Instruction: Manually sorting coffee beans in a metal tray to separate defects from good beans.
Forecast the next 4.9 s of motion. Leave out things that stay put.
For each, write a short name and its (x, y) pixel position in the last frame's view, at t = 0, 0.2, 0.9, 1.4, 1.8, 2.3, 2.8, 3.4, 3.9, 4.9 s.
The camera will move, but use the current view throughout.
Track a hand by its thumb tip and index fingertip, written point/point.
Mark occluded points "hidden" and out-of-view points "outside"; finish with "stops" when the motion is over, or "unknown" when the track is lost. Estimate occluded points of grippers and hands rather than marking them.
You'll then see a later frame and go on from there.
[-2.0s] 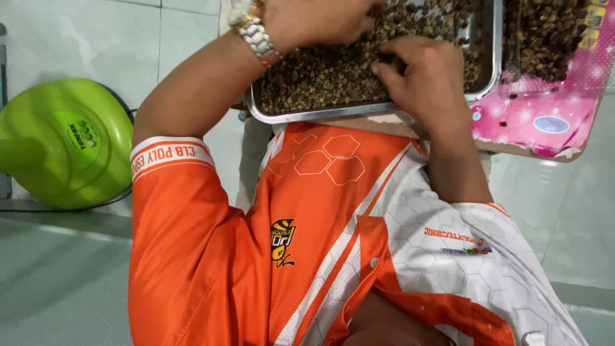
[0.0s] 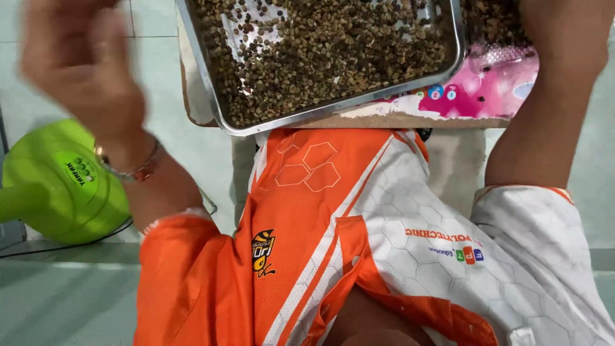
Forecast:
beige chair: (455, 168) (455, 168) (463, 157) (464, 164) (456, 163) (464, 175) (462, 154) hidden hidden (441, 134)
left hand: (124, 9)/outside (74, 71)/(83, 78) (269, 201)/(260, 205) (275, 168)/(272, 172) (277, 163)/(272, 166) (277, 172)/(275, 176) (236, 175)/(236, 177) (281, 72)/(280, 55) (304, 60)/(313, 54) (326, 48)/(326, 31)
right hand: (542, 21)/(557, 23) (556, 116)/(559, 119) (436, 188)/(444, 191) (422, 168)/(427, 168) (409, 168)/(418, 164) (410, 159)/(418, 147) (429, 177)/(436, 178) (363, 60)/(362, 34) (348, 44)/(347, 36) unknown

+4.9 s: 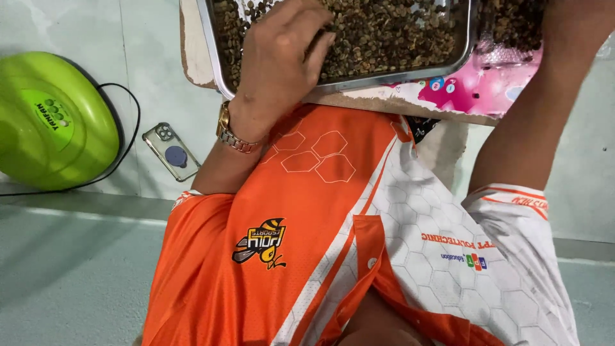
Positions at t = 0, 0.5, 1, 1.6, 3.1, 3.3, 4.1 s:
left hand: (326, 36)/(329, 16) (304, 45)/(311, 29) (314, 42)/(312, 28) (315, 53)/(315, 31) (326, 42)/(331, 19) (322, 57)/(326, 27) (300, 27)/(306, 30)

